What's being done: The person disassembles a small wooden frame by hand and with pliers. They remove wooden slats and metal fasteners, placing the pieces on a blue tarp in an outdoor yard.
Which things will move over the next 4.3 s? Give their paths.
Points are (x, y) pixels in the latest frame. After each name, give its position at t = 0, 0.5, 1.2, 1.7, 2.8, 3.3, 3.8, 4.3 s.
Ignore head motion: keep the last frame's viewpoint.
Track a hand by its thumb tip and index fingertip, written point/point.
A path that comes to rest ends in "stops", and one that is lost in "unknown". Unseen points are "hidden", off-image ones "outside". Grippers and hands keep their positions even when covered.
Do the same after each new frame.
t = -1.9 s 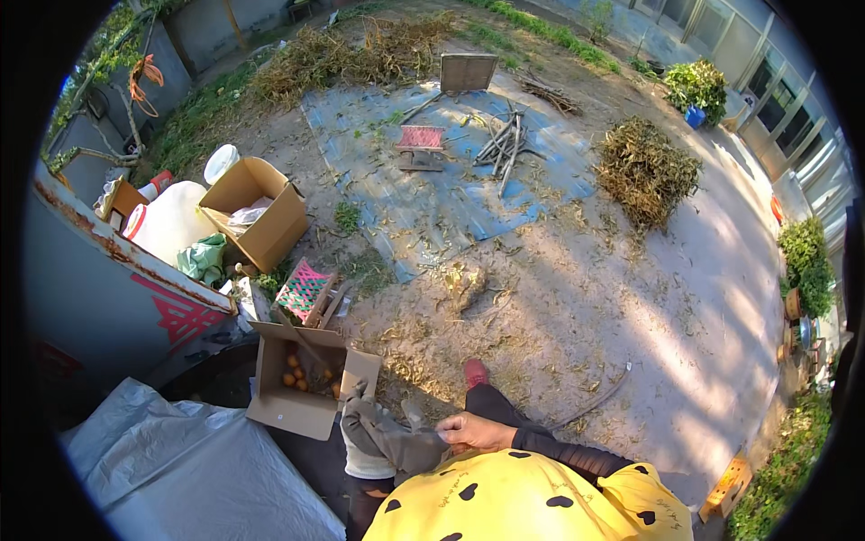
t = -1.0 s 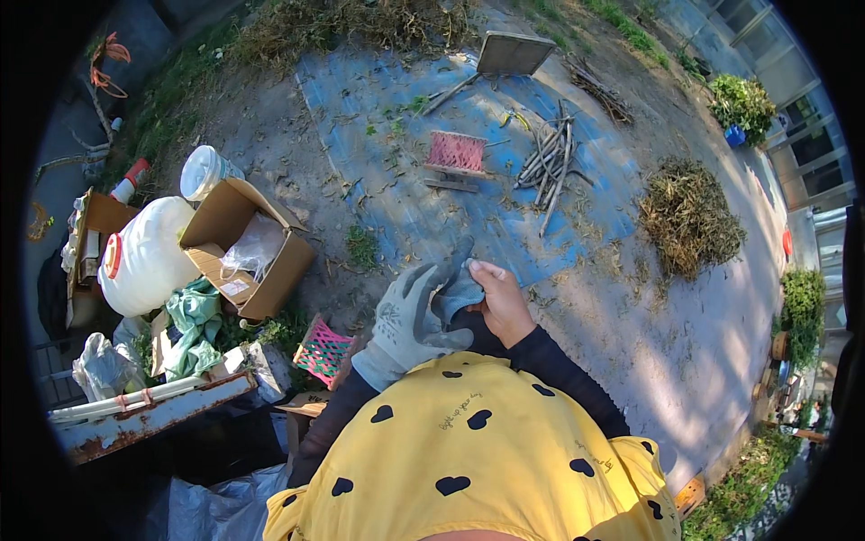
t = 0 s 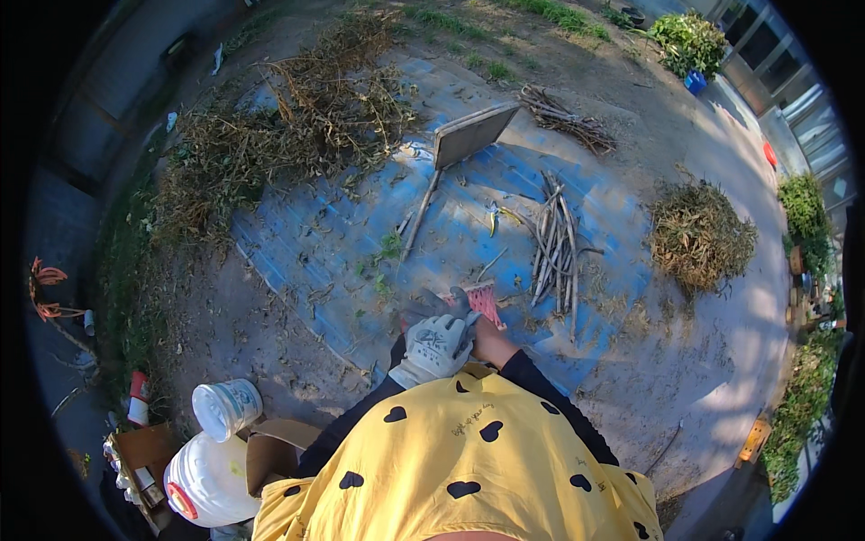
slatted wooden frame: (473, 135) (473, 135) (473, 135) (473, 135) (477, 135) (478, 131) (444, 165) (450, 197)
yellow-handled pliers: (500, 214) (500, 214) (500, 214) (500, 214) (500, 214) (501, 214) (532, 202) (500, 175)
left hand: (468, 342)/(458, 330) (476, 253)/(471, 242) (536, 182)/(535, 181) (504, 172)/(505, 166) (462, 143)/(456, 126) (452, 143)/(448, 127) (413, 204)/(405, 194) (409, 223)/(401, 216)
right hand: (455, 336)/(448, 322) (490, 215)/(473, 205) (543, 126)/(526, 118) (509, 170)/(518, 162) (502, 225)/(519, 211) (508, 225)/(510, 222) (535, 220)/(540, 219) (509, 199)/(512, 196)

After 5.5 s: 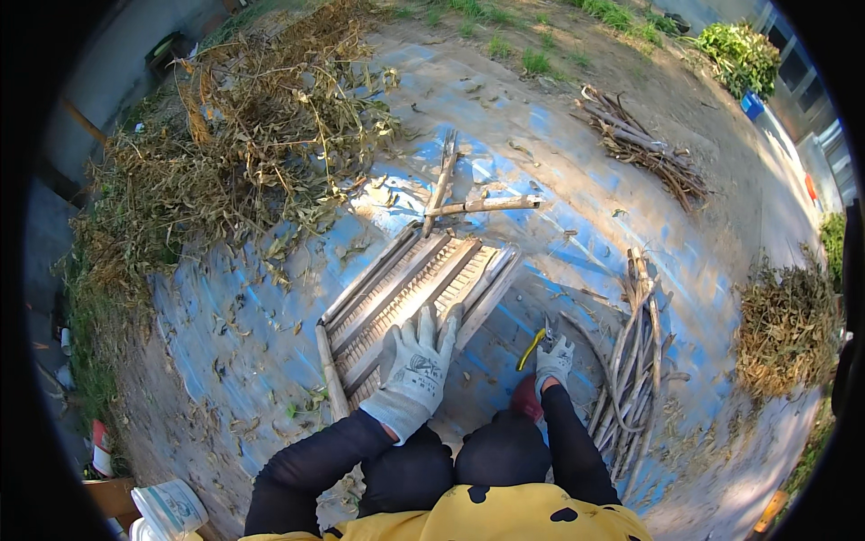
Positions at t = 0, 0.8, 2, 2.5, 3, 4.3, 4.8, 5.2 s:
slatted wooden frame: (412, 308) (315, 257) (385, 123) (375, 302) (422, 298) (444, 244) (441, 256) (424, 274)
long wooden pole: (438, 192) (438, 192) (571, 71) (664, 307) (607, 320) (540, 231) (558, 276) (584, 317)
short wooden rod: (487, 206) (486, 245) (598, 411) stops
left hand: (439, 369)/(450, 314) (259, 281)/(258, 215) (208, 269)/(156, 132) (250, 357)/(227, 256) (339, 339)/(328, 243) (390, 266)/(359, 201) (442, 257)/(428, 232) (433, 285)/(423, 260)
right hand: (542, 344)/(566, 331) (513, 291)/(523, 278) (532, 236)/(571, 223) (672, 320)/(678, 303) (613, 350)/(622, 337) (583, 373)/(606, 347) (606, 415)/(628, 380) (655, 424)/(669, 399)

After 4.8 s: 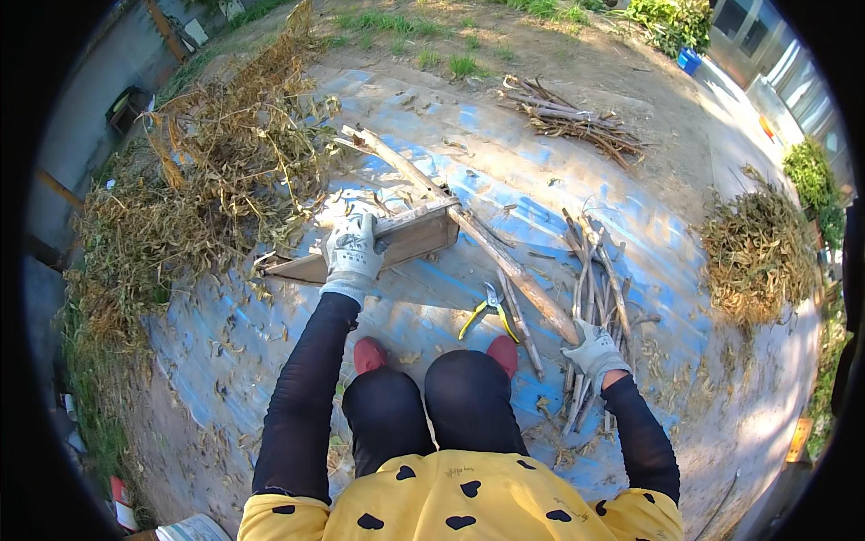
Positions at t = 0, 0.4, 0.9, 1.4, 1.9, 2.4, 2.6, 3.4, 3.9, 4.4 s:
slatted wooden frame: (385, 241) (374, 259) (364, 292) (362, 286) (388, 293) (398, 306) (397, 289) (394, 283) (387, 276) (387, 276)
long wooden pole: (473, 233) (486, 248) (524, 305) (544, 269) (522, 304) (483, 317) (482, 308) (464, 332) (459, 325) (452, 313)
thin pale wooden slat: hidden hidden hidden hidden (464, 245) (467, 266) (467, 256) (458, 262) (446, 256) (446, 256)
left hand: (385, 241)/(371, 223) (383, 265)/(371, 247) (395, 321)/(388, 293) (399, 310)/(390, 284) (297, 322)/(272, 322) (331, 356)/(333, 353) (328, 342)/(328, 337) (342, 359)/(340, 357) (332, 359)/(330, 357) (424, 296)/(430, 288)
right hand: (560, 351)/(576, 318) (602, 344)/(612, 321) (646, 355)/(653, 342) (647, 278)/(637, 255) (619, 375)/(623, 345) (580, 411)/(584, 397) (571, 402)/(573, 390) (551, 399)/(553, 389) (551, 401)/(554, 392) (558, 403)/(563, 394)

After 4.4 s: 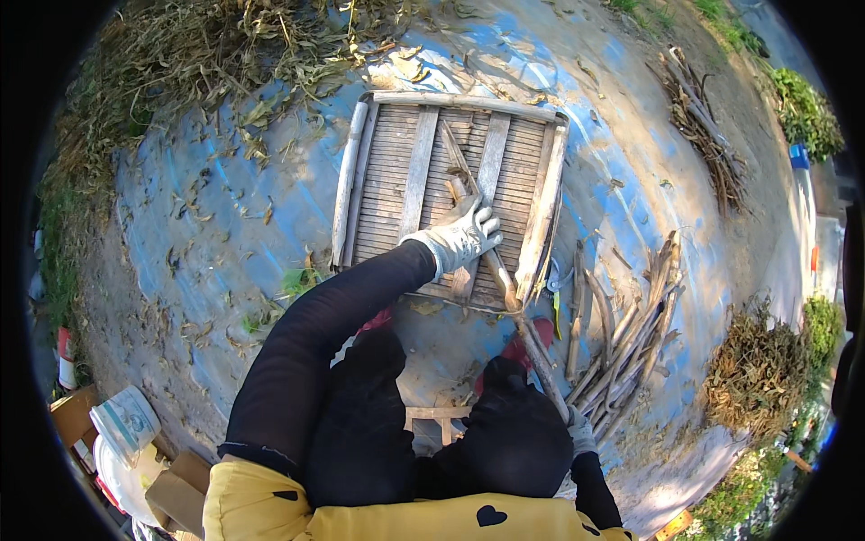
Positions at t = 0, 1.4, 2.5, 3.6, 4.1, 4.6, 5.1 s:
long wooden pole: (506, 281) (489, 242) (515, 343) (523, 325) (505, 271) (480, 274) (484, 282)
left hand: (482, 245)/(495, 237) (184, 383)/(178, 367) (379, 417)/(401, 401) (409, 449)/(413, 430) (343, 393)/(356, 367) (337, 463)/(347, 410) (345, 491)/(352, 438)
right hand: (552, 422)/(561, 414) (548, 376)/(551, 370) (537, 403)/(546, 393) (568, 415)/(573, 402) (546, 396)/(555, 389) (519, 418)/(540, 408) (492, 435)/(501, 429)

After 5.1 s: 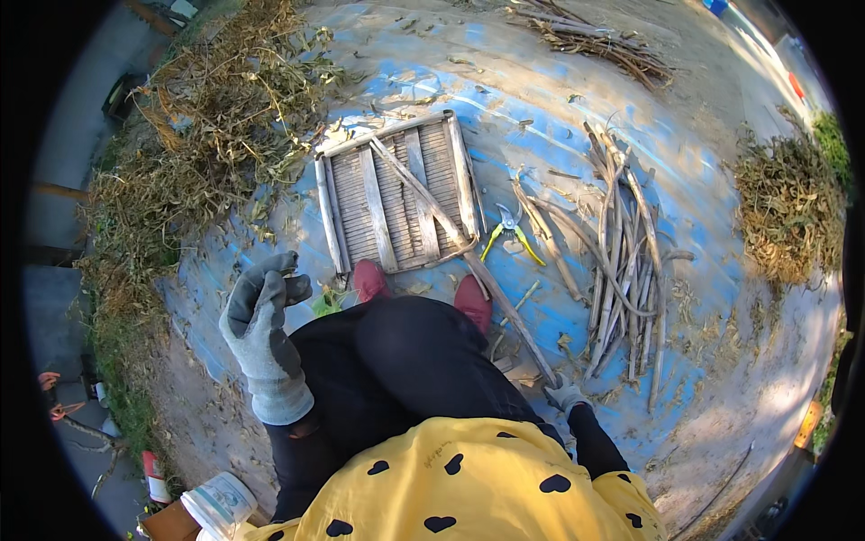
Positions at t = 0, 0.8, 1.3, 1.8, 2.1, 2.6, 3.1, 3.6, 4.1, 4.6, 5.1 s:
long wooden pole: (469, 257) (463, 247) (468, 232) (498, 269) (576, 327) (618, 250) (567, 288) (558, 270) (563, 279) (660, 255) (624, 178)
left hand: (267, 274)/(278, 259) (320, 200)/(325, 178) (376, 209)/(381, 198) (312, 266)/(314, 261) (290, 272)/(294, 266) (406, 175)/(416, 71) (361, 221)/(339, 204) (396, 138)/(368, 136) (537, 77)/(529, 110) (627, 236)/(610, 240) (427, 104)/(429, 117)
right hand: (542, 388)/(551, 382) (586, 384)/(604, 362) (582, 361)/(598, 337) (600, 416)/(612, 407) (661, 460)/(672, 454) (712, 421)/(724, 414) (669, 388)/(682, 378) (615, 417)/(633, 409) (568, 450)/(569, 443) (609, 374)/(625, 367) (599, 356)/(615, 344)

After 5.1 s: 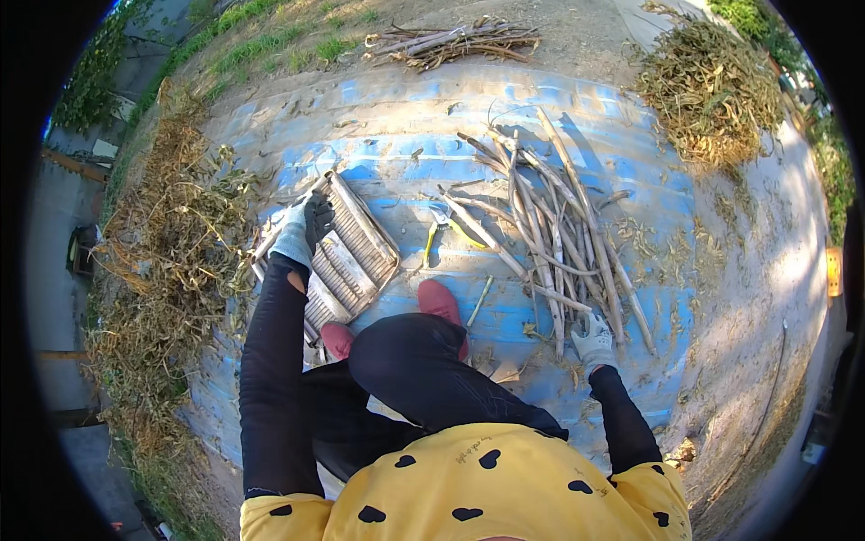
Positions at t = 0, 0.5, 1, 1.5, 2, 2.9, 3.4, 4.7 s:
slatted wooden frame: (331, 257) (331, 257) (325, 260) (321, 261) (328, 264) (319, 259) (296, 255) (300, 244)
thin pale wooden slat: (364, 216) (364, 216) (366, 199) (476, 185) (451, 203) stops
left hand: (320, 191)/(327, 199) (332, 291)/(335, 288) (365, 281)/(366, 275) (321, 296)/(315, 289) (326, 350)/(310, 354) (277, 326)/(293, 344) (262, 322)/(274, 339) (272, 238)/(255, 223)
right hand: (570, 329)/(582, 312) (401, 257)/(413, 228) (389, 229)/(398, 215) (496, 231)/(502, 196) (400, 247)/(409, 228) (375, 201)/(381, 193) (357, 256)/(345, 248) (306, 180)/(303, 180)

